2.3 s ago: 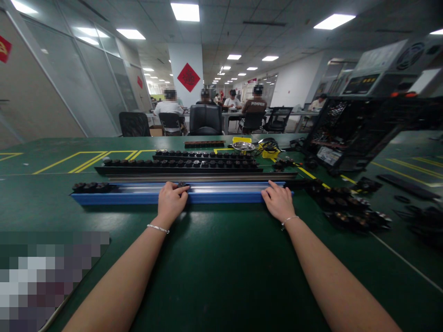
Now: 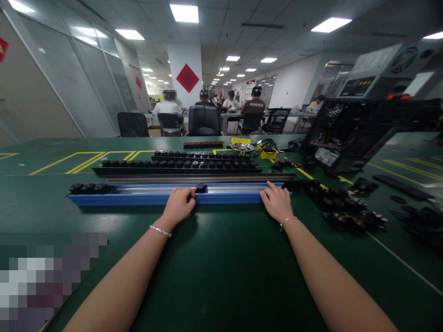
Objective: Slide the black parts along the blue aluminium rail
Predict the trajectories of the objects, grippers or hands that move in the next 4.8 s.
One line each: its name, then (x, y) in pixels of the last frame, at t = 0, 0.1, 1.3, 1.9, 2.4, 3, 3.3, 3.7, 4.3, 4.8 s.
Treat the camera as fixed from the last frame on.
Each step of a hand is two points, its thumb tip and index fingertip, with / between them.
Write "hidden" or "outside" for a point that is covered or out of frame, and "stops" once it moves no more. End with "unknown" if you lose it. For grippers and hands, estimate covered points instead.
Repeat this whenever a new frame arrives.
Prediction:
small black plastic slider part: (201, 188) (201, 188) (207, 187) (209, 187) (210, 187) (211, 187) (212, 186) (214, 186) (217, 186) (219, 186)
left hand: (191, 199)/(195, 199) (192, 200)/(195, 199) (195, 204)/(196, 207) (197, 205)/(198, 208) stops
right hand: (261, 192)/(262, 196) (261, 192)/(262, 196) (261, 192)/(261, 195) (237, 196)/(235, 192) (207, 190)/(212, 184) (208, 188)/(211, 187) (210, 188)/(212, 186) (212, 187)/(214, 186) (215, 187)/(217, 186) (217, 187)/(219, 186)

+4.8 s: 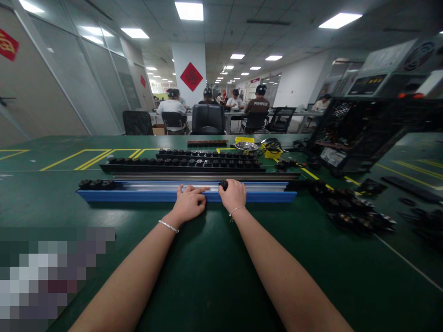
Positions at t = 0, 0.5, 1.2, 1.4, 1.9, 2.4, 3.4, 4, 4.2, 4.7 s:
small black plastic slider part: (224, 184) (226, 184) (229, 185) (229, 185) (230, 184) (232, 185) (237, 185) (239, 185) (240, 185) (243, 184)
right hand: (222, 186)/(224, 185) (224, 186)/(226, 185) (226, 186)/(228, 185) (227, 186)/(228, 186) (229, 186)/(230, 185) (230, 186)/(232, 185) (235, 187)/(237, 185) (237, 186)/(239, 184) stops

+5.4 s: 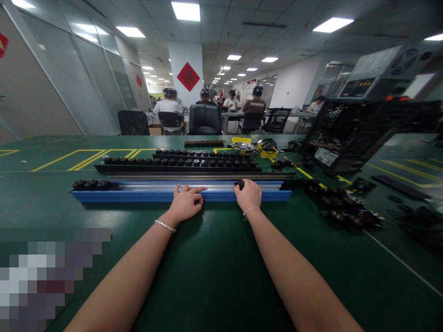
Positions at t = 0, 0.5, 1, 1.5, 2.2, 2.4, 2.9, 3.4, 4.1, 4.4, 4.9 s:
small black plastic slider part: (241, 184) (243, 184) (245, 184) (247, 184) (249, 185) (250, 185) (251, 184) (251, 184) (257, 185) (259, 185) (262, 185)
right hand: (239, 185)/(240, 184) (241, 186)/(242, 185) (244, 186)/(245, 184) (245, 186)/(247, 184) (247, 186)/(249, 183) (248, 186)/(249, 182) (248, 186)/(250, 183) (249, 186)/(251, 182) (255, 186)/(257, 181) (256, 186)/(260, 180) (259, 186)/(262, 181)

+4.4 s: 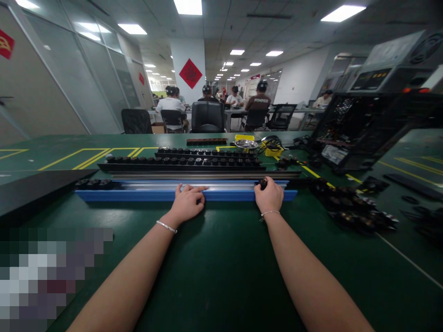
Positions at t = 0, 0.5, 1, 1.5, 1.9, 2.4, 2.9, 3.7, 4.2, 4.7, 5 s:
small black plastic slider part: (263, 184) (266, 184) (269, 185) (271, 184) (273, 184) (275, 185) (278, 185) (284, 185) (287, 185) (290, 185) (293, 185)
right hand: (260, 185)/(264, 178) (263, 185)/(266, 180) (265, 185)/(270, 183) (267, 185)/(272, 183) (269, 185)/(273, 183) (271, 185)/(276, 183) (275, 185)/(279, 183) (280, 186)/(285, 182) (283, 186)/(288, 182) (286, 186)/(291, 182) (288, 186)/(293, 182)

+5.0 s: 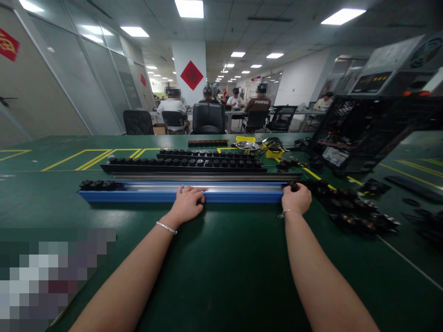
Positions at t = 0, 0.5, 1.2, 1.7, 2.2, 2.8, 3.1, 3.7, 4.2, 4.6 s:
small black plastic slider part: (294, 187) (303, 188) (313, 194) (315, 192) hidden hidden hidden hidden hidden hidden
small black plastic slider part: (109, 185) (109, 185) (101, 184) (107, 184) (108, 184) (115, 183) (117, 183) (121, 184) (126, 184) (128, 185)
left hand: (199, 205)/(202, 204) (149, 175)/(142, 167) (111, 186)/(96, 185) (119, 185)/(105, 187) (117, 185)/(110, 188) (124, 186)/(117, 189) (126, 185)/(120, 189) (130, 185)/(123, 188) (134, 185)/(128, 189) (136, 185)/(130, 189)
right hand: (289, 188)/(294, 184) (296, 188)/(301, 185) (307, 197)/(310, 191) (311, 195)/(315, 188) (275, 188)/(271, 183) stops

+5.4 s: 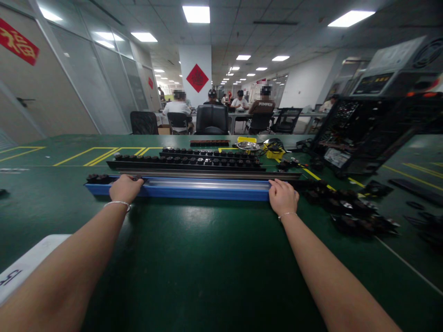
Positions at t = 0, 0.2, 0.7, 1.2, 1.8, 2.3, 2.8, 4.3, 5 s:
small black plastic slider part: (135, 179) (136, 179) (138, 180) (141, 181) (143, 181) (146, 181) (147, 182) (154, 181) (157, 181)
left hand: (143, 179)/(135, 182) (144, 180)/(137, 182) (146, 180)/(136, 180) (146, 180)/(135, 179) (149, 180)/(141, 179) (152, 180)/(144, 179) (154, 180)/(147, 180) (159, 181)/(151, 180) (161, 180)/(154, 180)

